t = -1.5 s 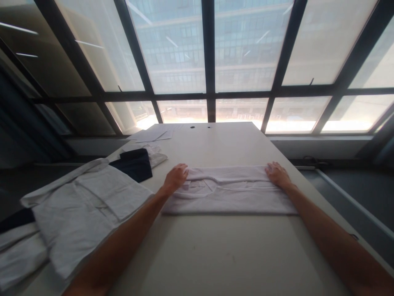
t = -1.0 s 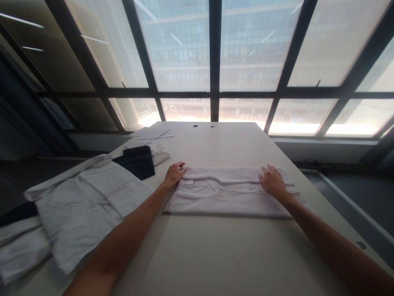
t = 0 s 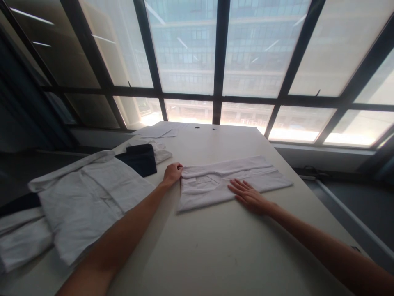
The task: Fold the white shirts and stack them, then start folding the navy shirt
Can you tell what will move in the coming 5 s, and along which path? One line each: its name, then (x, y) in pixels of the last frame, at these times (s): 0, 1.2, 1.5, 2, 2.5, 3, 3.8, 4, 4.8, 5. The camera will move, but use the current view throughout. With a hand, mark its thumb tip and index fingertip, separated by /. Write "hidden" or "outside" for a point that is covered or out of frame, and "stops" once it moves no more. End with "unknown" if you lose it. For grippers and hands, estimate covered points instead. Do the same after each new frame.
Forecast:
white shirt: (229, 181) (223, 180) (225, 183) (225, 182) (224, 183) (224, 181) (226, 181) (225, 181) (228, 174) (226, 173)
left hand: (182, 168)/(184, 168) (184, 194)/(189, 196) (198, 205)/(194, 213) (219, 172)/(220, 165) (219, 172)/(220, 167) (213, 202)/(220, 189) (184, 219)/(197, 214) (188, 215)/(201, 214) (211, 167)/(207, 173) (213, 168)/(209, 173)
right hand: (236, 197)/(228, 186) (248, 170)/(247, 164) (245, 165)/(248, 159) (228, 165)/(232, 159) (231, 165)/(234, 159) (226, 204)/(222, 190) (250, 243)/(234, 228) (249, 235)/(233, 228) (248, 175)/(244, 177) (243, 173)/(242, 177)

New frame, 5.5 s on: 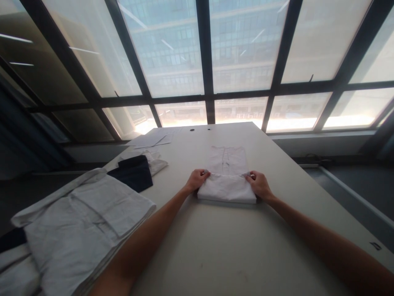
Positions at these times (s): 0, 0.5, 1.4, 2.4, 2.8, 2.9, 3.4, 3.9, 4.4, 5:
white shirt: (227, 175) (227, 175) (228, 174) (227, 174) (227, 177) (226, 179) (224, 192) (222, 192) (225, 190) (224, 190)
left hand: (211, 173)/(205, 179) (208, 174)/(206, 176) (218, 187)/(215, 176) (221, 200)/(226, 185) (222, 216)/(227, 198) (222, 218)/(227, 200) (227, 247)/(230, 219) (225, 201)/(223, 187) (204, 188)/(200, 178) (199, 170)/(196, 165)
right hand: (245, 175)/(245, 177) (246, 177)/(247, 176) (233, 192)/(239, 179) (232, 198)/(229, 183) (234, 206)/(230, 189) (235, 209)/(229, 191) (240, 233)/(231, 210) (232, 204)/(230, 189) (246, 190)/(246, 179) (241, 166)/(240, 163)

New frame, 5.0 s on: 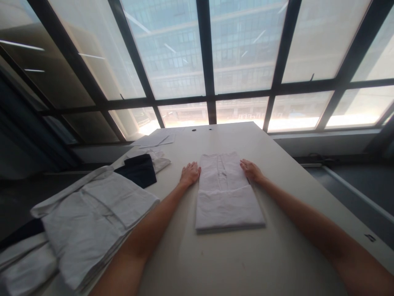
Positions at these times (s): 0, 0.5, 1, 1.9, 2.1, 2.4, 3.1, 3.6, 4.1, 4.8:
white shirt: (225, 187) (226, 190) (226, 191) (225, 188) (225, 192) (226, 196) stops
left hand: (200, 168)/(197, 164) (204, 159)/(202, 158) (204, 157)/(202, 151) (204, 159)/(203, 157) (202, 165)/(204, 161) (200, 177)/(208, 172) (207, 182)/(210, 180) (207, 184)/(210, 185) (209, 170)/(212, 170) (219, 176)/(216, 168)
right hand: (241, 163)/(240, 161) (237, 156)/(238, 153) (233, 155)/(236, 153) (235, 153)/(237, 155) (239, 159)/(240, 160) (243, 172)/(240, 170) (242, 179)/(238, 180) (244, 181)/(239, 183) (244, 163)/(240, 163) (229, 172)/(232, 165)

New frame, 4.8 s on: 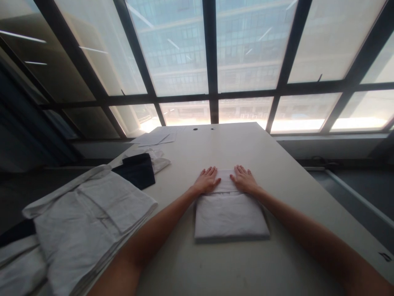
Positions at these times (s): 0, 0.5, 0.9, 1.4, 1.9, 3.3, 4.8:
white shirt: (228, 202) (228, 201) (229, 202) (229, 202) (229, 202) (228, 192) (226, 180)
left hand: (220, 179)/(217, 170) (198, 172)/(199, 168) (203, 185)/(209, 179) (207, 205)/(216, 194) (192, 227)/(210, 210) (201, 193)/(205, 193) (208, 175)/(207, 165)
right hand: (232, 175)/(235, 167) (247, 171)/(244, 167) (250, 174)/(245, 169) (247, 192)/(238, 184) (266, 218)/(251, 208) (263, 196)/(253, 196) (244, 169)/(244, 164)

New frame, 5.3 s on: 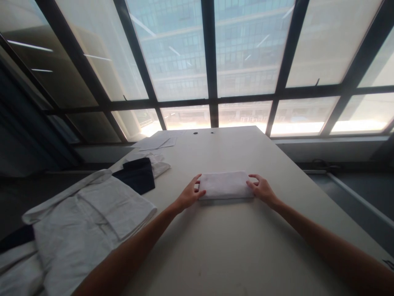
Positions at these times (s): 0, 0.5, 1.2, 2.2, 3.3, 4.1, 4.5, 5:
white shirt: (227, 185) (226, 185) (225, 185) (226, 185) (216, 180) (212, 177) (228, 186) (229, 186)
left hand: (208, 189)/(201, 174) (206, 190)/(203, 176) (226, 187)/(229, 174) (225, 194)/(229, 185) (232, 204)/(230, 187) (220, 198)/(227, 186) (228, 216)/(244, 206) (235, 228)/(247, 212)
right hand: (247, 180)/(247, 175) (248, 182)/(248, 175) (227, 181)/(222, 173) (241, 174)/(236, 172) (234, 181)/(226, 179) (240, 175)/(234, 173) (229, 181)/(221, 175) (239, 173)/(238, 168)

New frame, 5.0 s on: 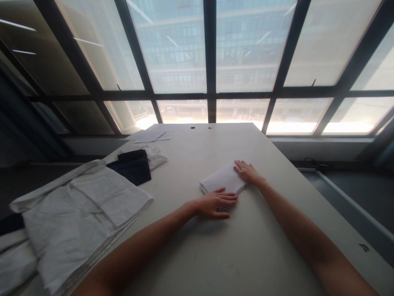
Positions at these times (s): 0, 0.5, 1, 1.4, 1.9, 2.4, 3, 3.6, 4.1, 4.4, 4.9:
white shirt: (225, 179) (224, 176) (224, 176) (224, 173) (236, 166) (256, 150) stops
left hand: (229, 218)/(242, 203) (216, 196)/(231, 185) (233, 215)/(242, 208) (214, 181)/(220, 180) (208, 176)/(214, 175) (209, 178)/(214, 179) (210, 179)/(215, 180) (215, 186)/(220, 180) (215, 185)/(215, 173) (213, 184)/(212, 173) (214, 186)/(214, 177)
right hand: (235, 168)/(234, 164) (244, 164)/(244, 165) (232, 171)/(227, 167) (217, 188)/(210, 182) (227, 174)/(224, 169) (251, 155)/(247, 152) (253, 152)/(255, 148) (256, 157)/(258, 153) (221, 167)/(223, 162) (210, 178)/(206, 172) (213, 180)/(208, 174)

